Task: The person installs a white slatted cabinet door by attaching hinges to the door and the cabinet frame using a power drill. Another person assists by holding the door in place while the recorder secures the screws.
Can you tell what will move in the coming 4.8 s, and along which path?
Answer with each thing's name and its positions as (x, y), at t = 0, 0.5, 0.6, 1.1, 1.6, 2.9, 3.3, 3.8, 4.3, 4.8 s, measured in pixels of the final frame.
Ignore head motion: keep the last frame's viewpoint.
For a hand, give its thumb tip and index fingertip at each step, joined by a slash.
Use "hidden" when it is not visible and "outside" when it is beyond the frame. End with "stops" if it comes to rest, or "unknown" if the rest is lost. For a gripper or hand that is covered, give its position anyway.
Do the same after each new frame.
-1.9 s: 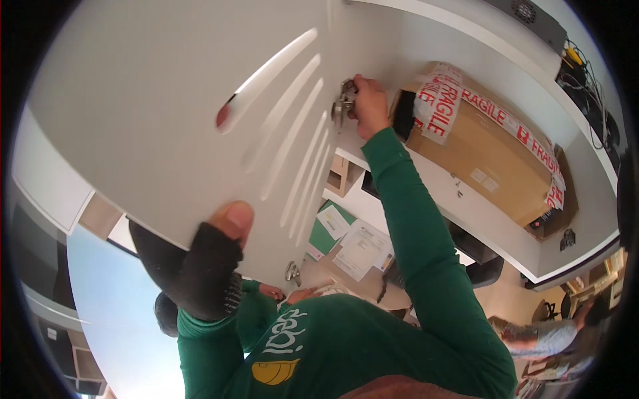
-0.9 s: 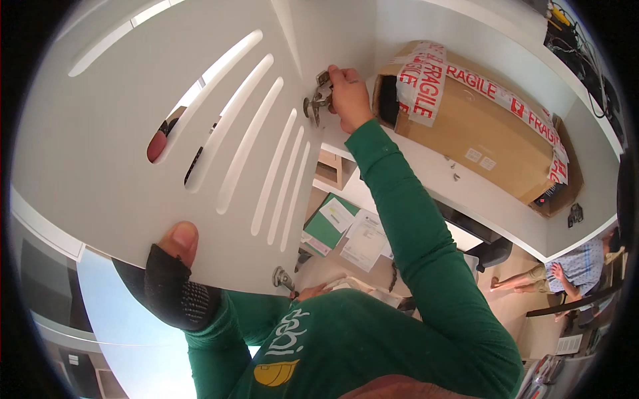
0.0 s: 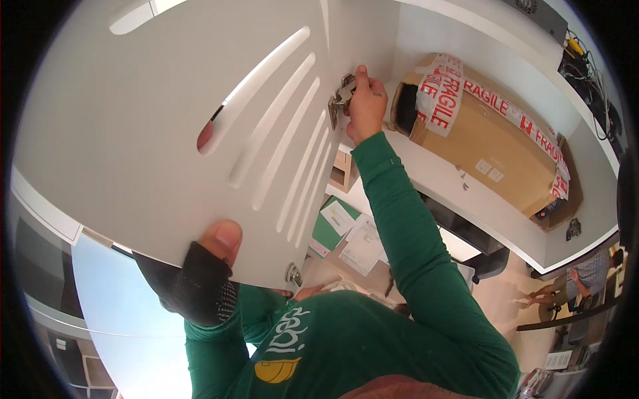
white slatted cabinet door: (195, 50) (205, 41) (202, 40) (215, 31) (195, 19) (209, 5) (199, 6) outside (256, 9) (250, 6)
left hand: (200, 218)/(171, 197) (208, 213)/(177, 187) (208, 217)/(176, 186) (291, 224)/(207, 153) unknown
right hand: (362, 67)/(356, 79) (361, 70)/(358, 79) (360, 70)/(357, 79) (360, 72)/(356, 81) (351, 67)/(350, 77) (358, 70)/(353, 81) (361, 70)/(349, 80) (362, 73)/(350, 82) (359, 74)/(350, 85) (348, 75)/(347, 83)

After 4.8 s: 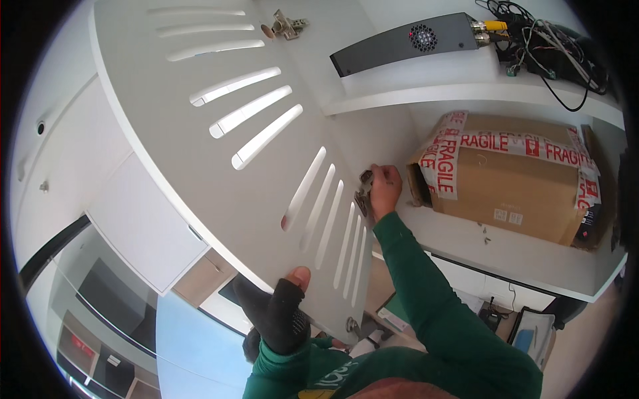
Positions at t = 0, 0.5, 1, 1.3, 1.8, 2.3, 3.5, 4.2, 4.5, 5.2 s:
white slatted cabinet door: (271, 146) (266, 151) (246, 176) (209, 231) (217, 285) (280, 311) (303, 319) (293, 321) stops
gray and yellow cordless drill: hidden hidden hidden hidden hidden hidden hidden hidden (486, 375) (493, 386)
left hand: (295, 274)/(287, 259) (277, 270)/(277, 258) (240, 302)/(240, 280) (218, 335)/(212, 323) (225, 360)/(222, 344) (285, 361)/(274, 349) (290, 347)/(290, 345) (285, 349)/(284, 344) (258, 348)/(255, 345) (360, 317)/(363, 308)
right hand: (374, 165)/(376, 171) (374, 169)/(378, 170) (374, 191)/(373, 179) (351, 232)/(357, 213) (328, 296)/(331, 287) (358, 319)/(359, 315) (371, 337)/(366, 343) (373, 343)/(372, 345) (402, 371)/(405, 374) (488, 397)/(509, 389)

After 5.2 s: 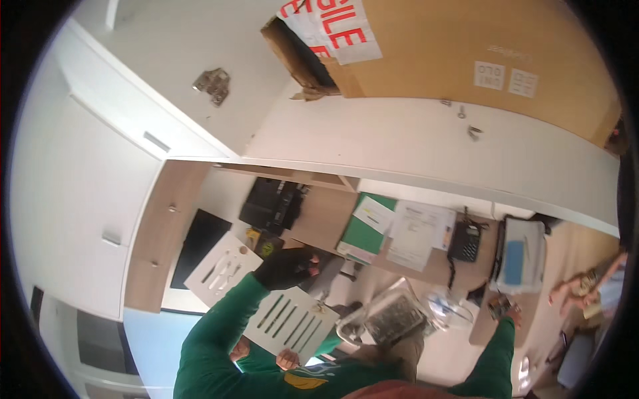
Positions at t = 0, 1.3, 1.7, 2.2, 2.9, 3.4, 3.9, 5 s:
gray and yellow cordless drill: (501, 307) (344, 319) (290, 276) (273, 284) (362, 120) (366, 119) (381, 111) (384, 108)
left hand: (315, 274)/(314, 260) (371, 336)/(381, 307) (311, 285)/(303, 252) (308, 295)/(279, 257) (283, 104)/(283, 86) (293, 97)/(269, 71) (305, 97)/(271, 73) (291, 98)/(290, 81)
right hand: (499, 319)/(518, 306) (370, 322)/(375, 280) (315, 256)/(307, 231) (285, 261)/(288, 248) (300, 45)/(297, 67) (320, 53)/(315, 70) (330, 55)/(328, 72) (325, 59)/(324, 66)

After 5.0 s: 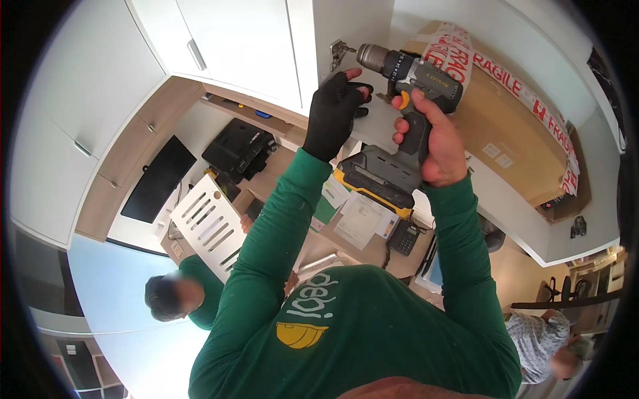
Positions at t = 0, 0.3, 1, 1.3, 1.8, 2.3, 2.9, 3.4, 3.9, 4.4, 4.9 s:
gray and yellow cordless drill: (414, 127) (417, 127) (426, 125) (438, 137) (434, 135) (411, 134) (403, 133) (414, 134) (424, 131) (426, 130) (431, 154)
left hand: (364, 91)/(360, 72) (365, 77)/(366, 62) (357, 55)/(371, 50) (375, 57)/(380, 51) (325, 120)/(332, 117) (296, 176)/(298, 176) (327, 90)/(352, 89) (369, 96)/(365, 71) (335, 61)/(357, 49) (360, 65)/(366, 57) (332, 110)/(335, 110)
right hand: (418, 93)/(408, 91) (419, 93)/(408, 92) (427, 91)/(416, 90) (443, 102)/(427, 98) (440, 100)/(424, 94) (416, 99)/(402, 94) (410, 98)/(398, 96) (416, 100)/(404, 98) (423, 97)/(413, 96) (427, 95)/(414, 95) (438, 120)/(425, 115)

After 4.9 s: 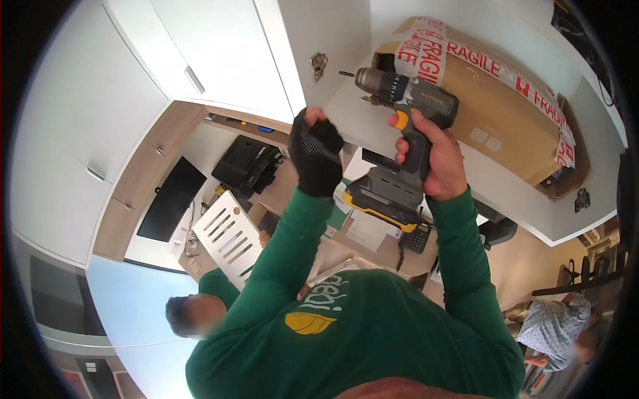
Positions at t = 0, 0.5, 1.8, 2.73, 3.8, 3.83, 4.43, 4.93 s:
gray and yellow cordless drill: (416, 146) (388, 142) (388, 142) (390, 138) (401, 139) (401, 139) (416, 145) (428, 150)
left hand: (320, 118)/(323, 117) (282, 145)/(293, 156) (322, 112)/(338, 101) (350, 106)/(343, 83) (350, 88)/(342, 78) (351, 88)/(342, 78) (353, 89)/(349, 78) (319, 72)/(336, 65)
right hand: (417, 113)/(406, 109) (388, 107)/(377, 106) (388, 108)/(374, 108) (389, 105)/(380, 108) (398, 104)/(388, 107) (398, 104)/(388, 108) (417, 110)/(406, 112) (433, 119)/(419, 114)

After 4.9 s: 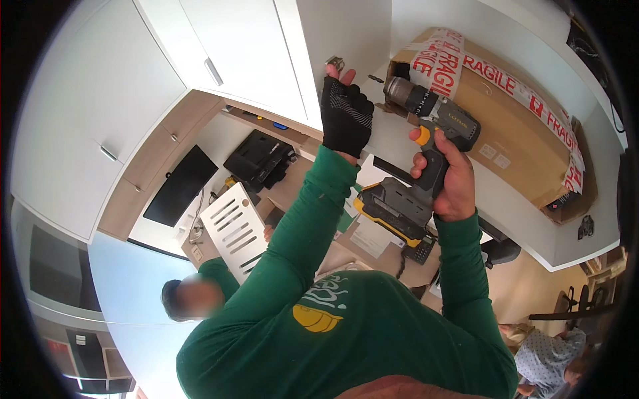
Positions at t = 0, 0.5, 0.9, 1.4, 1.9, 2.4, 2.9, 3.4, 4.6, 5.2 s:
gray and yellow cordless drill: (434, 163) (434, 163) (433, 162) (434, 163) (484, 244) (517, 206) (522, 196) (525, 197) (527, 187) (537, 192)
metal hinge mounting plate: (335, 65) (340, 62) (342, 63) (340, 67) (285, 210) (287, 306) (253, 301) (270, 291) (280, 296) (281, 297)
left hand: (334, 76)/(352, 70) (343, 80)/(361, 70) (329, 66)/(359, 59) (332, 68)/(350, 74) (297, 210)/(301, 209) (292, 312)/(293, 311) (256, 305)/(256, 301) (270, 293)/(272, 295) (280, 298)/(279, 290) (290, 303)/(289, 301)
right hand: (441, 132)/(429, 127) (440, 133)/(427, 126) (438, 132)/(425, 126) (439, 131)/(428, 125) (528, 196)/(491, 167) (545, 184)/(518, 163) (548, 167)/(524, 152) (550, 162)/(526, 147) (554, 140)/(531, 129) (565, 144)/(543, 135)

